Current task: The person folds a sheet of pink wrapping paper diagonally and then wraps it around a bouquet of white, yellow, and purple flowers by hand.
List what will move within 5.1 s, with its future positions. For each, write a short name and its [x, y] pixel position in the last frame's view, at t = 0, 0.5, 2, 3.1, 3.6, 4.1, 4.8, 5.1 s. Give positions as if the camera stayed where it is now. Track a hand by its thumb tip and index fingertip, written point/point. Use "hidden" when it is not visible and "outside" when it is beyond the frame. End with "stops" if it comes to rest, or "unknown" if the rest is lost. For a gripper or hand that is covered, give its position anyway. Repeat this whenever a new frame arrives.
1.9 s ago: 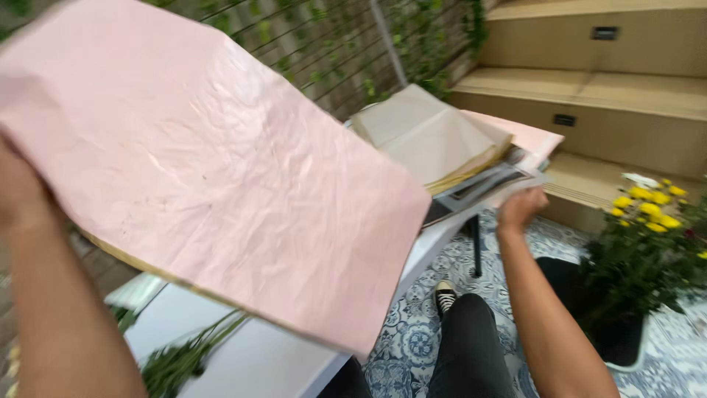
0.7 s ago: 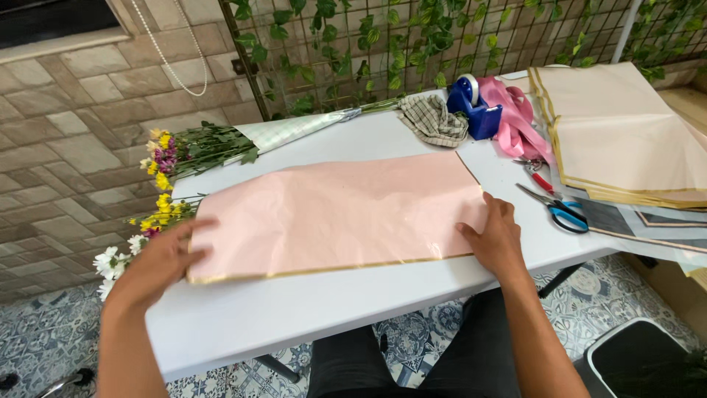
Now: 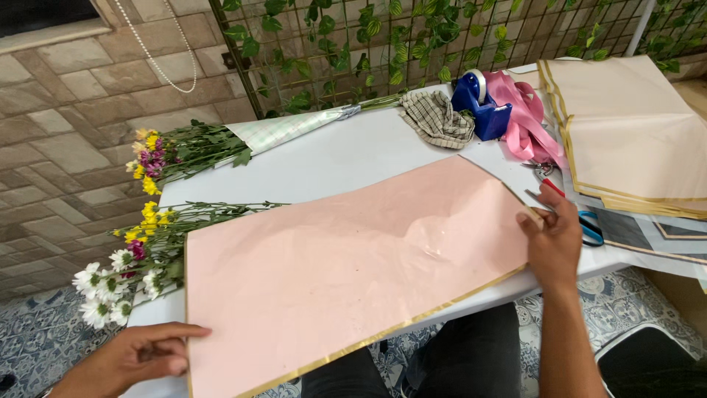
pink wrapping paper sheet with gold edge: [353, 271] [384, 243] [374, 266] [397, 291] [395, 286] [361, 263] [339, 246] [350, 238]
unwrapped bunch of white, yellow and purple flowers: [177, 241] [177, 241] [177, 241] [214, 215] [218, 216] [209, 217] stops
left hand: [191, 355]/[209, 328] [283, 211]/[281, 189] [340, 191]/[331, 171] [363, 233]/[362, 234] [368, 218]/[367, 218] [336, 173]/[334, 173] [335, 159]/[332, 144] [335, 163]/[343, 147]
right hand: [521, 214]/[543, 187] [539, 197]/[556, 158] [454, 170]/[453, 138] [414, 154]/[406, 147] [406, 176]/[401, 168] [406, 140]/[393, 150] [406, 130]/[400, 122] [419, 120]/[410, 116]

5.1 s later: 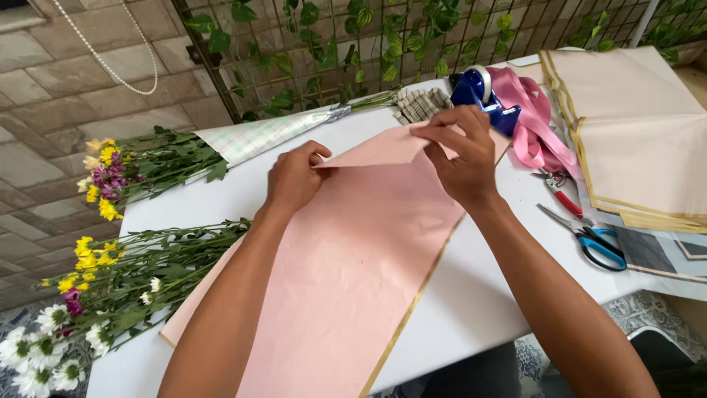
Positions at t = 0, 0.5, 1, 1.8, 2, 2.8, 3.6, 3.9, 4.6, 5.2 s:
pink wrapping paper sheet with gold edge: [342, 271] [334, 280] [345, 299] [348, 271] [350, 304] [345, 290] [357, 293] [350, 289] [342, 290] [340, 303]
unwrapped bunch of white, yellow and purple flowers: [166, 271] [166, 271] [166, 271] [166, 271] [166, 271] [186, 230] [199, 226] stops
left hand: [322, 179]/[331, 161] [431, 259]/[435, 229] [447, 280]/[443, 267] [417, 299]/[435, 288] [417, 315]/[435, 296] [306, 195]/[321, 184] [387, 309]/[389, 280] [380, 304]/[382, 273] [440, 219]/[430, 154] [407, 251]/[418, 255]
right hand: [421, 136]/[412, 132] [428, 169]/[422, 169] [475, 254]/[467, 256] [489, 226]/[509, 190] [486, 243]/[487, 202] [456, 242]/[446, 219] [495, 227]/[501, 198] [519, 259]/[510, 235] [524, 265]/[507, 255] [526, 252]/[524, 230]

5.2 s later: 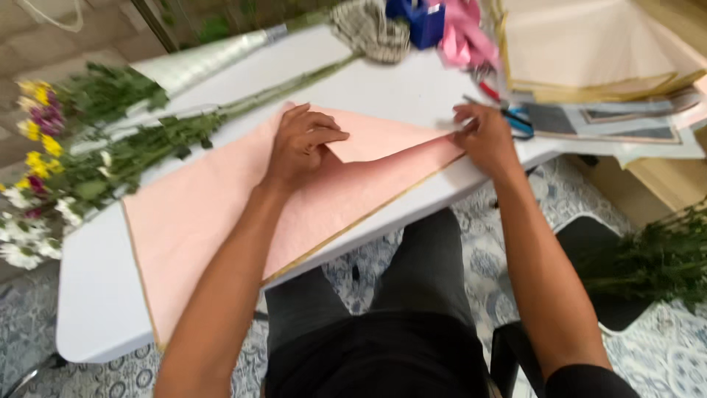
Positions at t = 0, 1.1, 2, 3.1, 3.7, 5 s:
pink wrapping paper sheet with gold edge: [287, 199] [280, 223] [281, 227] [266, 230] stops
left hand: [338, 139]/[346, 139] [334, 214]/[338, 212] [332, 219]/[337, 218] [353, 191]/[350, 158] [354, 192]/[352, 155] [349, 201]/[349, 162]
right hand: [454, 138]/[451, 118] [469, 144]/[465, 140] [369, 186]/[357, 159] [466, 148]/[470, 114] [453, 161]/[467, 125] [363, 190]/[360, 164]

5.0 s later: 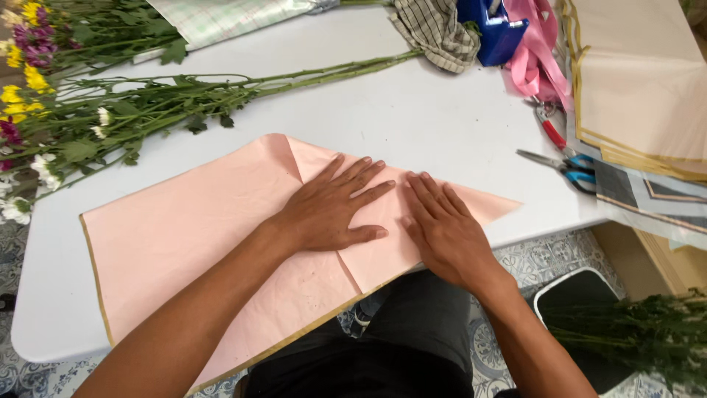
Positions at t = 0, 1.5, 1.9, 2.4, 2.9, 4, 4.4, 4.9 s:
pink wrapping paper sheet with gold edge: [282, 243] [286, 235] [288, 197] [286, 211] [273, 207] [280, 197] [293, 205] [288, 208]
left hand: [387, 235]/[392, 185] [343, 217]/[317, 138] [180, 150]/[132, 83] [110, 351]/[137, 302] [136, 350]/[146, 333] [207, 172]/[200, 140] [311, 240]/[305, 239] [245, 207]/[243, 196]
right hand: [402, 222]/[401, 189] [342, 155]/[340, 142] [348, 124]/[345, 122] [325, 126]/[324, 121] [315, 134]/[312, 117] [316, 222]/[301, 185] stops

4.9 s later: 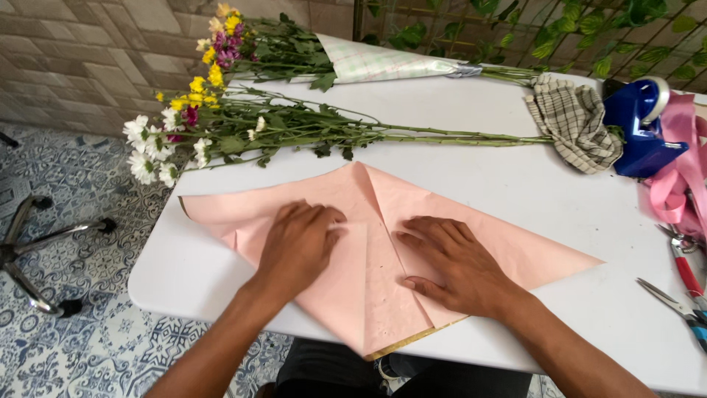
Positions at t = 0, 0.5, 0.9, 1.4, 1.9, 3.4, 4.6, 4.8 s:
pink wrapping paper sheet with gold edge: [381, 254] [386, 246] [388, 245] [390, 243] stops
left hand: [343, 239]/[344, 228] [323, 194]/[321, 184] [329, 185]/[325, 174] [330, 181]/[322, 170] [330, 206]/[324, 185] [210, 204]/[203, 186] [263, 243]/[266, 213] [361, 304]/[361, 265]
right hand: [405, 283]/[396, 239] [405, 290]/[377, 277] [405, 290]/[375, 282] [406, 289]/[375, 280] [408, 288]/[375, 280] [411, 284]/[378, 269] [416, 276]/[379, 260] [415, 279]/[380, 260]

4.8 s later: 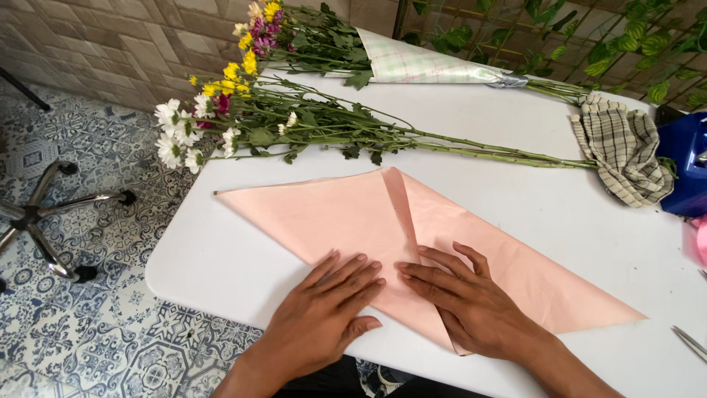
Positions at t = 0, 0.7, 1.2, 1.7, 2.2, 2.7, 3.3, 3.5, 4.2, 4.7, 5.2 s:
pink wrapping paper sheet with gold edge: [418, 256] [419, 257] [420, 258] [418, 259] [416, 258] [426, 259] [423, 275] [423, 271] [412, 266] [414, 271] [424, 267]
left hand: [380, 323]/[383, 281] [375, 322]/[384, 282] [292, 255]/[304, 222] [239, 219]/[244, 188] [236, 219]/[238, 185] [293, 228]/[299, 209] [324, 235]/[325, 219] [327, 235]/[328, 220] [325, 248]/[328, 232] [350, 275]/[344, 237] [389, 296]/[384, 257]
right hand: [437, 300]/[402, 276] [438, 365]/[396, 327] [435, 367]/[399, 331] [440, 368]/[405, 338] [494, 373]/[460, 357] [498, 254]/[495, 211] [495, 266]/[495, 234] [494, 266]/[494, 236] [488, 263]/[491, 235] [495, 265]/[494, 237] [501, 261]/[498, 241]

